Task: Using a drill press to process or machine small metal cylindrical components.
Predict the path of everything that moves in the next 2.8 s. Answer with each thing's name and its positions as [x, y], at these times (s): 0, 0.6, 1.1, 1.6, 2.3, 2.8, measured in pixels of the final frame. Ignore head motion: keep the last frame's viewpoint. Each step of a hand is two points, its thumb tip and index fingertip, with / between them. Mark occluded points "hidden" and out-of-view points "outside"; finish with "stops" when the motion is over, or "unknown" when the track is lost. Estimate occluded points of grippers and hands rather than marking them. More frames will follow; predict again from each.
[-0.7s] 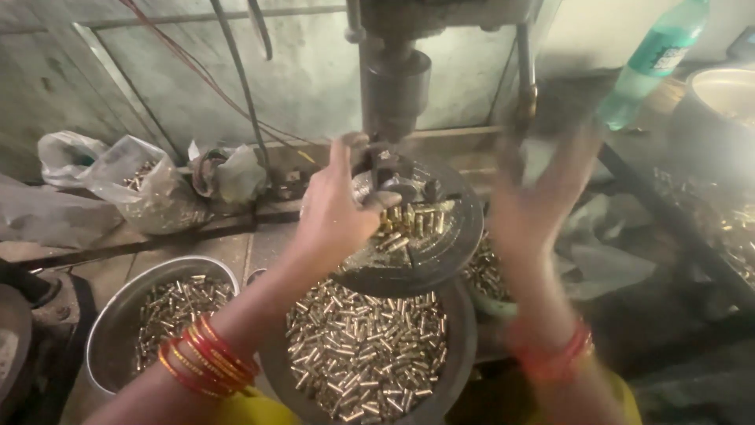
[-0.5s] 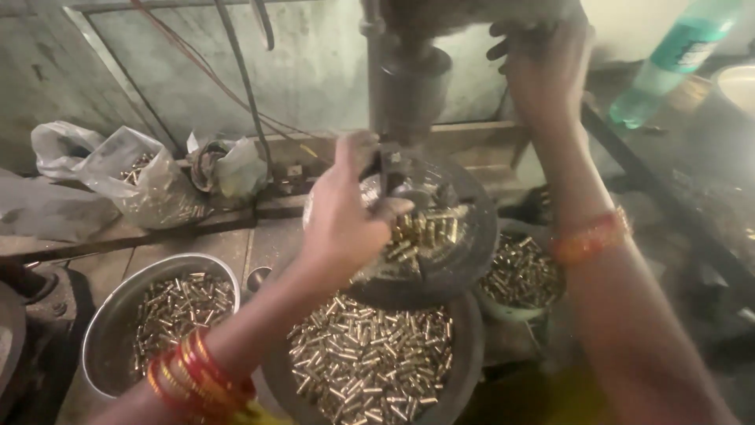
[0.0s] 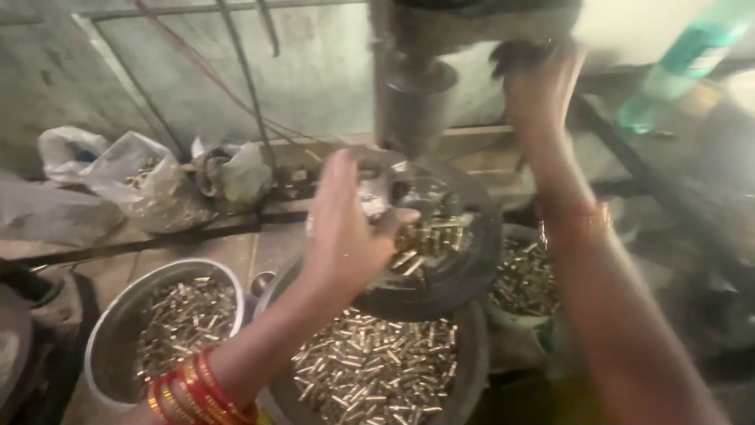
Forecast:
round metal holding jig: [375, 195] [403, 214] [381, 227] [395, 239] [395, 207] [369, 187]
drill press feed lever: [525, 57] [551, 92] [551, 92] [551, 92] [551, 92] [516, 50]
small brass cylinder: hidden hidden [508, 225] [429, 249] hidden hidden
left hand: [414, 209]/[368, 155] [411, 225]/[410, 199] [391, 241]/[399, 213] [398, 242]/[423, 216] [388, 222]/[392, 194] [397, 217]/[365, 158]
right hand: [527, 42]/[522, 52] [482, 257]/[486, 253] [510, 237]/[509, 226] [442, 228]/[439, 220] [451, 224]/[445, 207] [500, 53]/[526, 11]

